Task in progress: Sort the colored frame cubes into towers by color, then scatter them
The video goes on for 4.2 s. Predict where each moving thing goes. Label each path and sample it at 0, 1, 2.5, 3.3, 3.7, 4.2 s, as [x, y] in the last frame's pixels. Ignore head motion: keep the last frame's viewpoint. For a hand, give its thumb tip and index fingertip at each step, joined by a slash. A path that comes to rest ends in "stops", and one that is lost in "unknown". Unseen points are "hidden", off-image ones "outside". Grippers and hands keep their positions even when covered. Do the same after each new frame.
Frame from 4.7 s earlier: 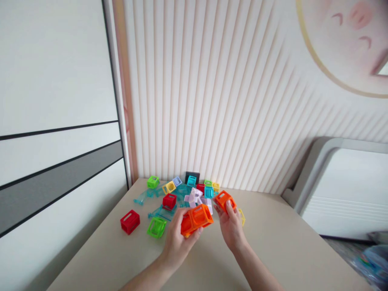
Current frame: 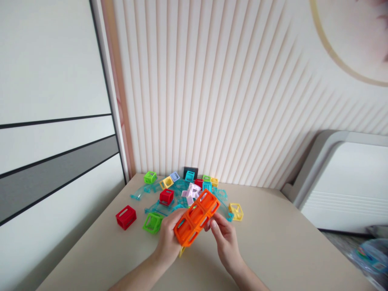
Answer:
orange two-cube stack: [191, 224] [190, 223] [207, 214] [258, 183] [276, 193] [264, 185]
orange frame cube: [208, 203] [203, 199] [219, 194] [273, 177] [283, 185] [269, 177]
left hand: [195, 222]/[198, 214] [188, 219]/[189, 210] [192, 229]/[209, 222] [200, 254]/[215, 255] [198, 253]/[213, 255] [207, 247]/[213, 249]
right hand: [212, 221]/[204, 217] [202, 232]/[197, 214] [213, 222]/[211, 203] [254, 185]/[259, 184] [270, 192]/[278, 192] [259, 184]/[266, 185]

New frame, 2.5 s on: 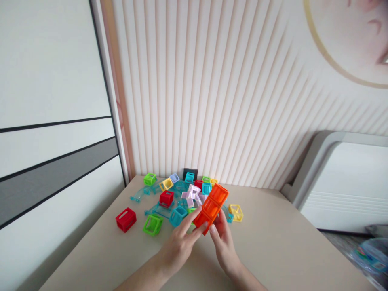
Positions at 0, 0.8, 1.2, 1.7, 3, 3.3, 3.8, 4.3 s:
orange two-cube stack: [207, 215] [258, 184] [275, 193] [264, 185] [267, 185] stops
orange frame cube: [218, 195] [271, 178] [282, 186] [268, 177] [271, 176] stops
left hand: [192, 230]/[209, 223] [200, 256]/[215, 256] [198, 254]/[214, 257] [207, 248]/[213, 251] [206, 264]/[219, 266] [206, 264]/[217, 264] [204, 261]/[216, 261] [204, 249]/[215, 250]
right hand: [212, 223]/[210, 204] [253, 186]/[259, 185] [270, 192]/[278, 192] [259, 185]/[265, 186] [233, 214]/[231, 202] [232, 213]/[231, 202] [232, 213]/[231, 200] [194, 226]/[188, 216]

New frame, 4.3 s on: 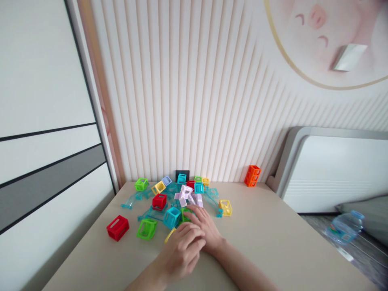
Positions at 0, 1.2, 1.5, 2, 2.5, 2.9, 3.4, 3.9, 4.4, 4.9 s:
green frame cube: [147, 230] [147, 230] [147, 230] [148, 231] [172, 207] [187, 213] [191, 229] [192, 224] [188, 220] [183, 216]
green frame cube: [186, 214] [201, 210] [202, 211] [199, 214] [200, 214] [202, 218] [205, 234] [206, 231] [203, 219] [205, 215]
left hand: [197, 244]/[208, 243] [181, 222]/[190, 211] [150, 236]/[151, 221] [151, 241]/[147, 243] [170, 214]/[169, 214] [183, 220]/[183, 219] [187, 234]/[188, 227] [195, 237]/[188, 211] [190, 228]/[183, 208] [184, 220]/[180, 209]
right hand: [188, 225]/[182, 215] [204, 213]/[201, 208] [205, 214]/[203, 208] [203, 217]/[199, 211] [203, 218]/[202, 205] [204, 222]/[202, 206] [204, 235]/[198, 219] [206, 226]/[202, 212] [206, 218]/[203, 203] [207, 220]/[210, 204]

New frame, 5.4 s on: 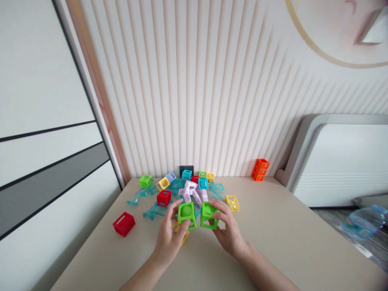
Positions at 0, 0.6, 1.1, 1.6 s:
green frame cube: [187, 215] [191, 216] [187, 217] [188, 227]
green frame cube: [209, 215] [206, 219] [203, 219] [205, 224]
left hand: [188, 217]/[183, 202] [190, 224]/[186, 202] [194, 226]/[183, 204] [197, 234]/[186, 217]
right hand: [213, 219]/[211, 216] [213, 221]/[208, 222] [212, 224]/[204, 216] [208, 229]/[204, 216]

